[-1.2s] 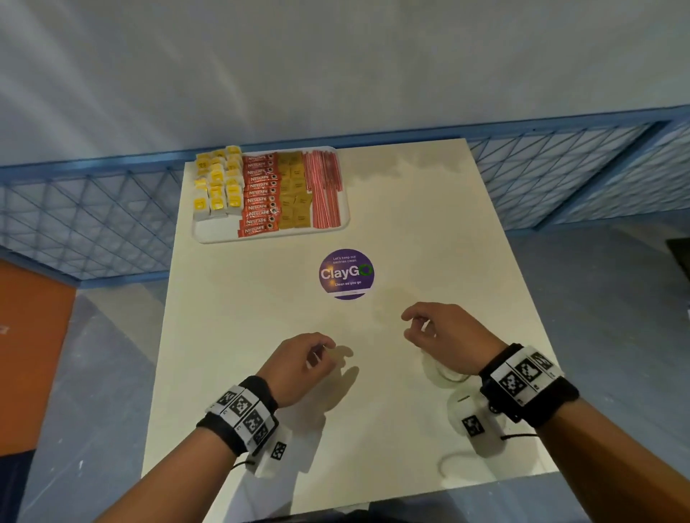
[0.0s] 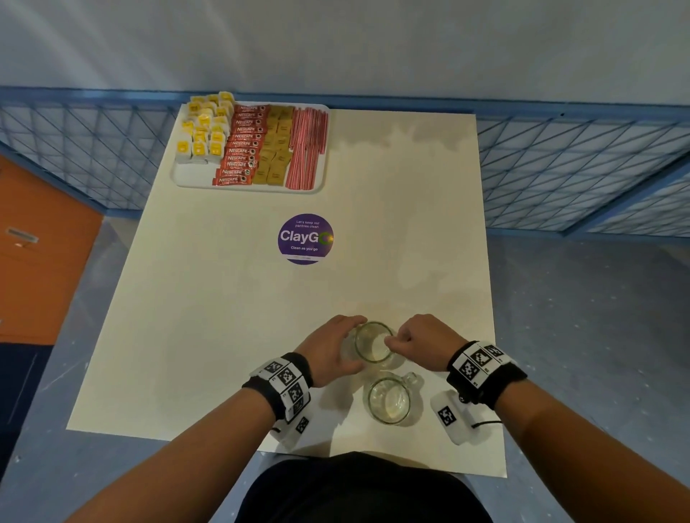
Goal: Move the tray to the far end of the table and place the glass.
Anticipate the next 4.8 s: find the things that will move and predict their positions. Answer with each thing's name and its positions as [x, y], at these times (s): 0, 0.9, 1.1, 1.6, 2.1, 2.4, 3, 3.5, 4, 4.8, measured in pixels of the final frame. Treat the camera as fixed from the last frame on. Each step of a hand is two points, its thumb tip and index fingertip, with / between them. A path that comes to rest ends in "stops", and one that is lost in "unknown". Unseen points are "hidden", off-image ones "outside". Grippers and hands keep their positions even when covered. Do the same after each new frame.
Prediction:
clear glass mug with handle: [372, 343] [324, 323] [315, 324] [317, 326] [306, 260] [303, 216] [313, 208] stops
clear glass mug with handle: [389, 399] [389, 399] [387, 396] [384, 392] [369, 304] [358, 264] [355, 236] [355, 235] [355, 237] [349, 189]
left hand: [365, 364]/[364, 318] [340, 343]/[321, 297] [329, 344]/[312, 301] [333, 346]/[313, 302] [322, 278]/[308, 246] [318, 232]/[308, 204] [327, 217]/[315, 193] [323, 225]/[307, 193] [353, 248]/[345, 221] [354, 200]/[344, 169]
right hand: [387, 341]/[420, 348] [377, 377]/[371, 330] [386, 416]/[372, 364] [388, 421]/[371, 371] [362, 324]/[356, 280] [349, 276]/[350, 238] [347, 243]/[350, 209] [347, 238]/[355, 204] [379, 224]/[373, 223] [373, 187]/[367, 180]

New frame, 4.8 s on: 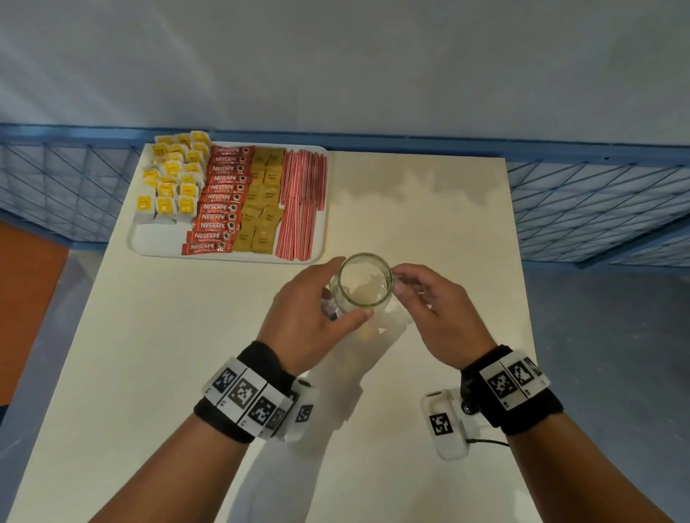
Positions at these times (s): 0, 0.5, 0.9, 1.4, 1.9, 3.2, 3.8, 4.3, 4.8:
clear glass mug with handle: [316, 296] [316, 296] [316, 296] [316, 296] [316, 296] [316, 296] [313, 295] [332, 236] [346, 210]
clear glass mug with handle: [362, 285] [348, 180] [345, 162] [349, 169] stops
left hand: [372, 312]/[357, 265] [350, 203]/[344, 162] [349, 179]/[345, 151] [350, 181]/[348, 156] [351, 177]/[347, 153] [303, 278]/[298, 252] [311, 317]/[303, 275] [328, 259]/[321, 213] [342, 224]/[344, 189]
right hand: [397, 286]/[388, 278] [381, 187]/[373, 174] [373, 164]/[366, 157] [375, 169]/[369, 163] [375, 168]/[370, 161] [360, 264]/[354, 256] [346, 293]/[338, 284] [364, 237]/[357, 229] [374, 210]/[368, 203]

